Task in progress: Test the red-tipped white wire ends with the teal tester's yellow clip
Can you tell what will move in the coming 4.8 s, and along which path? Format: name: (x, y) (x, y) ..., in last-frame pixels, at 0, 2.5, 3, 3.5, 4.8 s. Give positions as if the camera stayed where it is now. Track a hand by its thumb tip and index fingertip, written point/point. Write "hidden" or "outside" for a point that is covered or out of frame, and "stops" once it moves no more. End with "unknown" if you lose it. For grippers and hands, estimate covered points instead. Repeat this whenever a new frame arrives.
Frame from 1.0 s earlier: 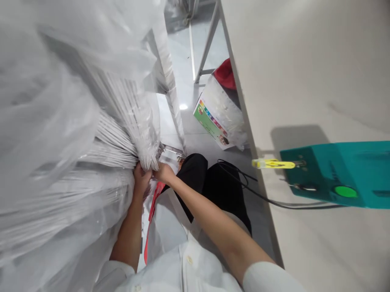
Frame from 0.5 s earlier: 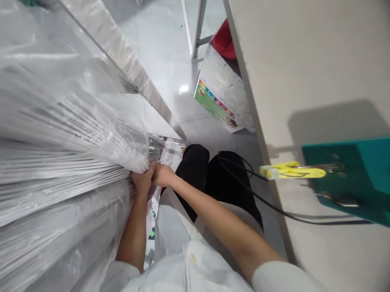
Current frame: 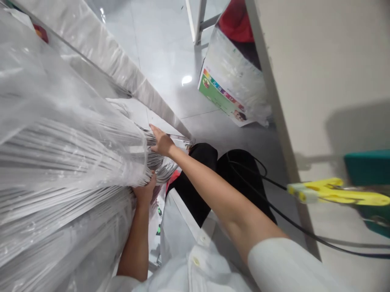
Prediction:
bundle of red-tipped white wires: (135, 166) (179, 141) (174, 155) (178, 212) (263, 284)
left hand: (154, 172)/(152, 171) (211, 153)/(194, 143) unknown
right hand: (151, 149)/(150, 128) (196, 152)/(197, 146) (195, 162)/(189, 158) (179, 170)/(171, 168) (218, 282)/(200, 248)

